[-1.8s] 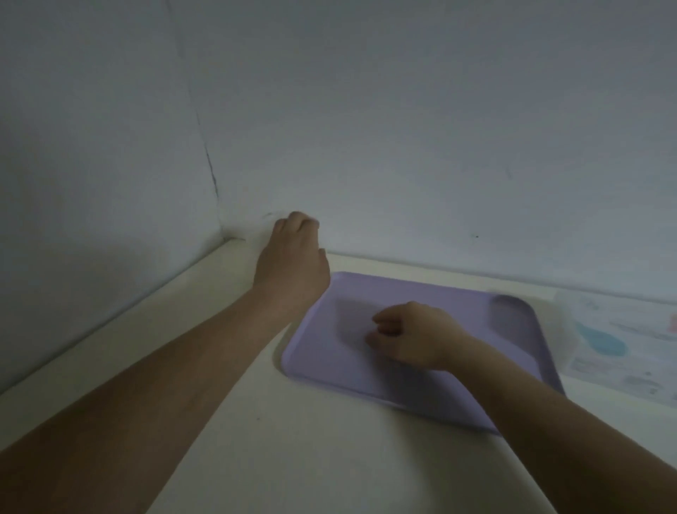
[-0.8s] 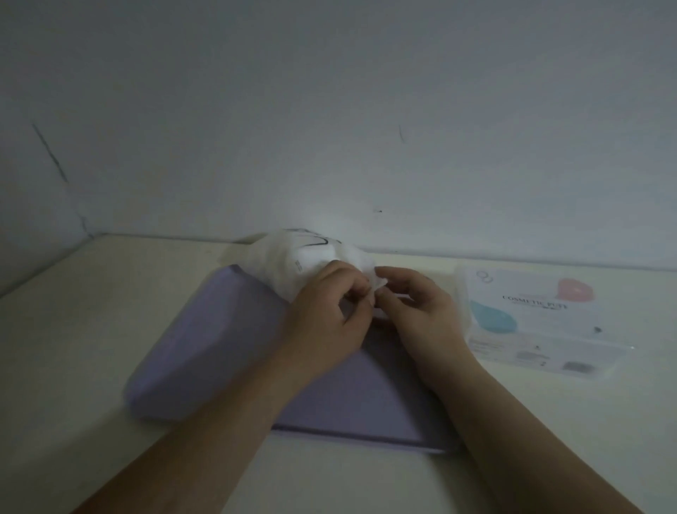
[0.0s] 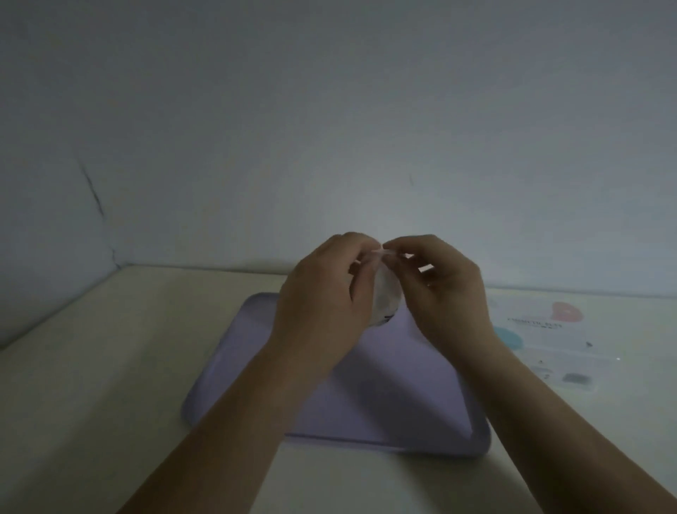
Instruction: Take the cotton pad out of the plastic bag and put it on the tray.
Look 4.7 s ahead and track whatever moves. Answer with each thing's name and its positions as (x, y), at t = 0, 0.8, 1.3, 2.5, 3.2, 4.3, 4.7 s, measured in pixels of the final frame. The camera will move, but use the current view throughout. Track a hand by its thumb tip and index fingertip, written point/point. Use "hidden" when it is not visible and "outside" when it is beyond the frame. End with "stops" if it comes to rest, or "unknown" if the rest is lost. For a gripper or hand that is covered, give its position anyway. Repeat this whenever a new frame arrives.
clear plastic bag with black writing: (383, 291) (336, 280) (343, 284) (348, 268) (378, 264) (421, 263) (401, 274)
bunch of white cotton pads: (383, 299) (338, 289) (341, 294) (353, 282) (364, 281) (383, 322) (369, 362)
left hand: (372, 255)/(379, 250) (300, 246)/(304, 213) (287, 261)/(299, 261) (365, 294)/(354, 253) (351, 293)/(334, 303) (345, 355)/(337, 345) (393, 358)/(394, 320)
right hand: (396, 259)/(389, 253) (360, 249)/(354, 248) (396, 254)/(389, 252) (380, 276)/(379, 263) (401, 231)/(395, 243) (457, 229)/(436, 241) (408, 265)/(411, 274)

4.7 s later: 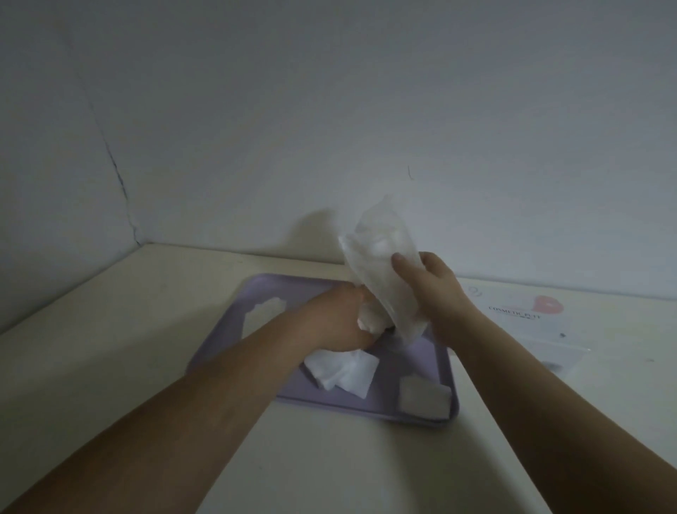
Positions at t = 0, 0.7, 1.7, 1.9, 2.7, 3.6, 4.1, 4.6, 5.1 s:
clear plastic bag with black writing: (385, 260) (393, 248) (405, 237) (398, 240) (392, 264) (441, 227) (438, 197) (443, 195) (468, 200)
bunch of white cotton pads: (354, 339) (347, 345) (355, 339) (354, 341) (355, 350) (364, 341) (361, 358) (348, 350) (348, 350)
left hand: (377, 337)/(382, 303) (384, 293)/(377, 260) (413, 272)/(412, 279) (424, 287)/(418, 241) (393, 308)/(390, 300) (395, 288)/(387, 263) (428, 327)/(424, 284) (417, 282)/(416, 263) (405, 267)/(395, 228)
right hand: (395, 253)/(399, 261) (419, 229)/(412, 235) (440, 205)/(411, 215) (440, 198)/(411, 207) (409, 249)/(404, 254) (491, 205)/(458, 223) (481, 172)/(444, 190) (495, 173)/(441, 198) (517, 188)/(497, 189)

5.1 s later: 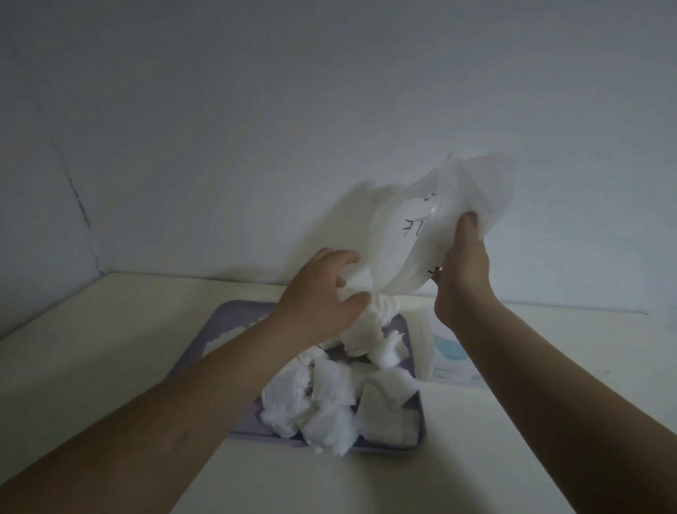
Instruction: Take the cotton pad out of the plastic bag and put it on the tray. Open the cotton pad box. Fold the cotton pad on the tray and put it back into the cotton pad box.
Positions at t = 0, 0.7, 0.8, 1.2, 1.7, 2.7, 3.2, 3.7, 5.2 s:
clear plastic bag with black writing: (432, 223) (267, 227) (205, 226) (159, 295) stops
clear cotton pad box: (460, 355) (460, 355) (460, 355) (460, 355) (460, 355) (526, 364) (514, 358) (512, 352) (512, 352)
bunch of white cotton pads: (330, 382) (330, 382) (330, 382) (330, 382) (299, 350) (288, 341) stops
left hand: (370, 292)/(359, 253) (209, 264)/(207, 259) (177, 274)/(168, 267) (238, 315)/(228, 312) (377, 389)/(373, 357) (511, 331)/(482, 306) (453, 322)/(462, 307) (396, 322)/(411, 294) (326, 355)/(336, 355)
right hand: (469, 214)/(453, 214) (259, 270)/(282, 299) (239, 290)/(263, 305) (308, 312)/(314, 295) (417, 354)/(431, 314) (549, 347)/(536, 335) (536, 356)/(517, 319) (463, 330)/(470, 300) (360, 379)/(357, 339)

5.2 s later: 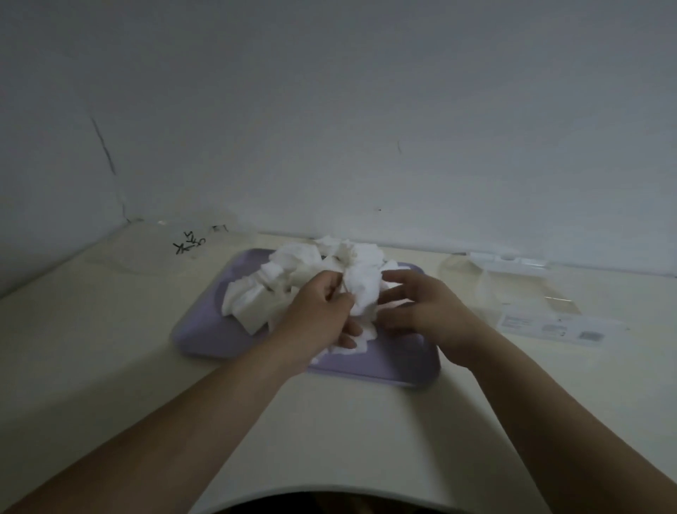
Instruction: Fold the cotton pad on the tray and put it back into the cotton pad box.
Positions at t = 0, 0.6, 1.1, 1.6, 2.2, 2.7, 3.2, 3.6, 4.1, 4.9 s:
small white cotton pad stack: (362, 286) (406, 284) (399, 289) (402, 292) (407, 293) (411, 289) (410, 286) (409, 289) stops
left hand: (345, 296)/(355, 297) (395, 272)/(401, 277) (386, 276)/(399, 275) (385, 279)/(397, 276) (393, 277)/(407, 276) (402, 301)/(401, 268) (394, 285)/(401, 279) (399, 276)/(401, 289) (399, 285)/(411, 284) (393, 295)/(404, 280)
right hand: (378, 319)/(376, 284) (415, 285)/(419, 258) (415, 283)/(416, 278) (414, 283)/(417, 272) (420, 280)/(427, 277) (427, 280)/(425, 261) (428, 277)/(416, 277) (424, 275)/(415, 279) (424, 281)/(419, 272) (420, 287)/(418, 276)

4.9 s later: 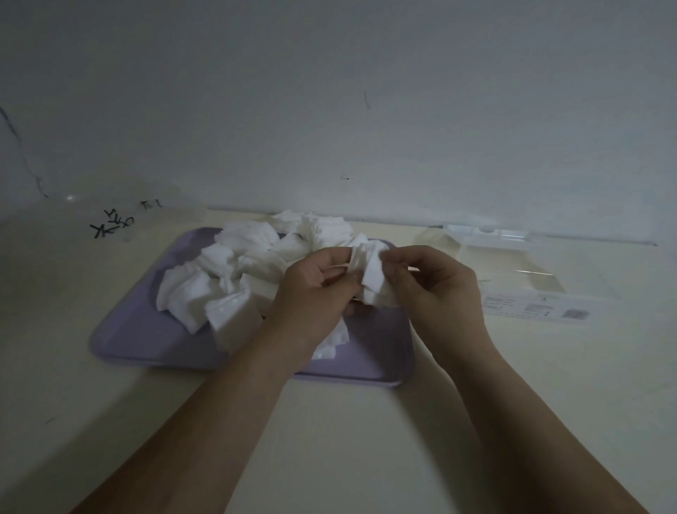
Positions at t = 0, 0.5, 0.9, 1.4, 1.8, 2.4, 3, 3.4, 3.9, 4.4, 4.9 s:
small white cotton pad stack: (372, 273) (373, 283) (374, 304) (370, 307) (378, 311) (378, 315) (371, 299) (357, 297) (378, 282) (487, 237) (490, 271)
left hand: (360, 279)/(372, 261) (364, 301)/(367, 271) (355, 330)/(370, 292) (360, 313)/(349, 296) (354, 306)/(353, 305) (348, 304)/(360, 282) (369, 312)/(360, 299) (359, 315)/(367, 273) (355, 280)/(375, 265) (431, 273)/(438, 253) (474, 312)/(485, 286)
right hand: (390, 269)/(388, 256) (378, 297)/(384, 267) (387, 314)/(372, 266) (380, 316)/(362, 275) (381, 301)/(381, 295) (379, 300)/(382, 261) (383, 313)/(372, 269) (377, 317)/(367, 297) (377, 285)/(374, 282) (497, 231)/(506, 239) (493, 263)/(524, 286)

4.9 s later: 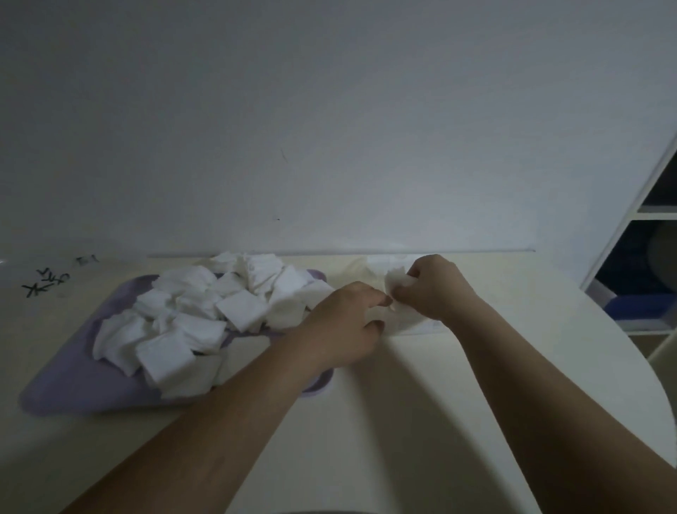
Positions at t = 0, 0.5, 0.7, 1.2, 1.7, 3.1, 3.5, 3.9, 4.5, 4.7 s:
small white cotton pad stack: (400, 286) (399, 307) (395, 293) stops
left hand: (379, 321)/(389, 299) (372, 330)/(395, 299) (346, 322)/(361, 303) (245, 354)/(256, 336) (276, 305)/(280, 291) (277, 300)/(280, 300) (278, 304)/(279, 307) (266, 293)/(271, 298) (275, 298)/(274, 297) (281, 303)/(280, 301)
right hand: (395, 279)/(419, 295) (396, 300)/(401, 298) (397, 296)/(403, 294) (290, 327)/(282, 324) (320, 298)/(323, 278) (304, 295)/(290, 294) (306, 282)/(288, 296) (322, 288)/(309, 290) (308, 288)/(291, 292) (311, 286)/(292, 292)

